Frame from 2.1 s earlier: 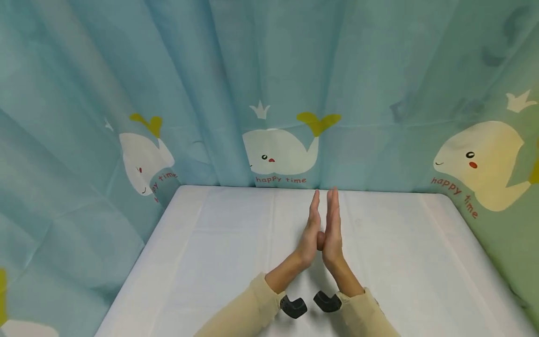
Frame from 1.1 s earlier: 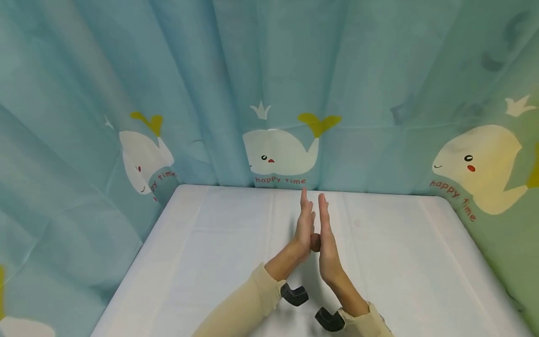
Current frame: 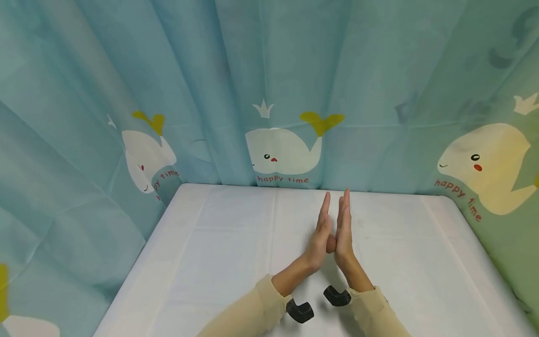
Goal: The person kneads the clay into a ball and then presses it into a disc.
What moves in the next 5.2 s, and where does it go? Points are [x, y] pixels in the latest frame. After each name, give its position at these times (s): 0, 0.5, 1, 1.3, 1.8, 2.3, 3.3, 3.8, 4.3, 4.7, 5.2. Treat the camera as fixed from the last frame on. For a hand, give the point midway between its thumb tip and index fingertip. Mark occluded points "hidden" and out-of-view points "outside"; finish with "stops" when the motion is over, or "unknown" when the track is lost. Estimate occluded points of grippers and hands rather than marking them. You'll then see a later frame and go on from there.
brown clay ball: [331, 243] [327, 242] [317, 244] [327, 242] [326, 244] [319, 242] [324, 240] [326, 242] [327, 243] [317, 244] [319, 241]
left hand: [325, 200] [320, 207] [309, 197] [319, 201] [319, 201] [312, 195] [316, 194] [321, 202] [322, 204] [314, 199] [316, 194]
right hand: [346, 199] [347, 193] [328, 205] [341, 200] [340, 197] [332, 205] [337, 207] [344, 200] [345, 199] [333, 209] [335, 208]

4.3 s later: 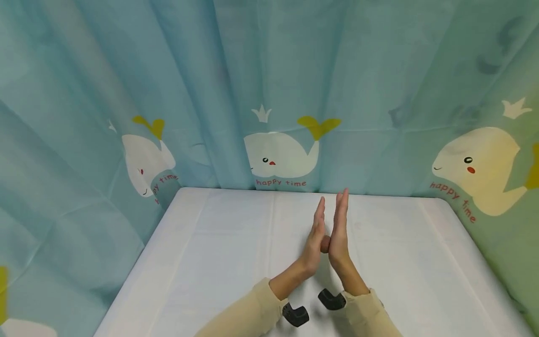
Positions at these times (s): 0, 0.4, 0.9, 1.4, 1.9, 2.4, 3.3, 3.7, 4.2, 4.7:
left hand: [319, 205] [312, 201] [314, 196] [314, 193] [316, 194] [320, 193] [320, 195] [314, 193] stops
right hand: [342, 201] [330, 211] [332, 210] [336, 204] [340, 197] [341, 198] [339, 199] [334, 205] stops

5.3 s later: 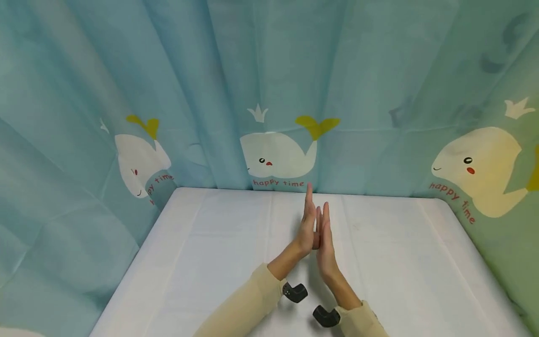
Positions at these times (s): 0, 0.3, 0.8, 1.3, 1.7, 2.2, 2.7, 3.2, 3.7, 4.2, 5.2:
brown clay ball: [316, 241] [331, 237] [328, 242] [323, 245] [315, 247] [312, 247] [316, 245] [321, 244] [327, 243] stops
left hand: [312, 194] [323, 203] [322, 204] [319, 204] [313, 199] [308, 199] [306, 197] [311, 198] [316, 205] [317, 202] [317, 201]
right hand: [332, 209] [343, 195] [341, 199] [337, 202] [330, 213] [325, 212] [329, 210] [332, 206] [339, 199] stops

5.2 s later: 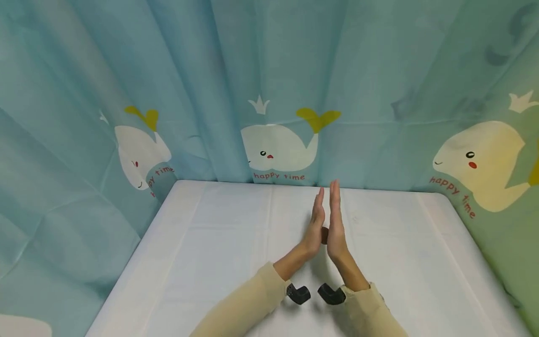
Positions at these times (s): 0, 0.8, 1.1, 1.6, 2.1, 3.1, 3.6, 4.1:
right hand: [337, 192] [334, 197] [335, 193] [329, 196] [331, 199] [328, 205] [332, 198] [334, 199]

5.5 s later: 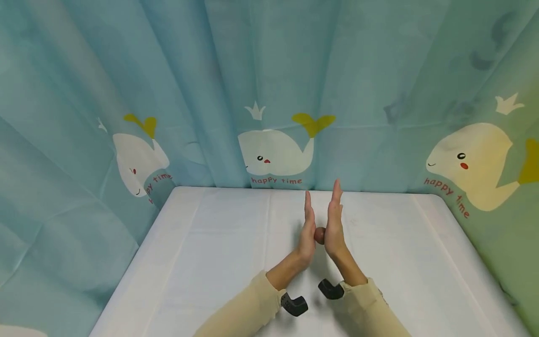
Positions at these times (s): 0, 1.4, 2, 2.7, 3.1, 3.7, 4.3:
right hand: [334, 193] [322, 204] [329, 201] [341, 190] [321, 206] [329, 203] [336, 193]

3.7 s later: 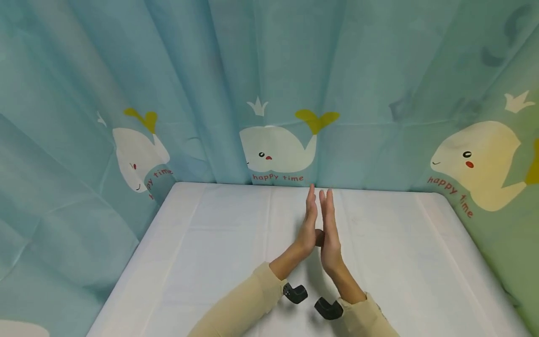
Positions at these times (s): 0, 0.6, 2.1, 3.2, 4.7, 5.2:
right hand: [332, 202] [339, 192] [327, 199] [326, 200] [334, 198] [340, 192]

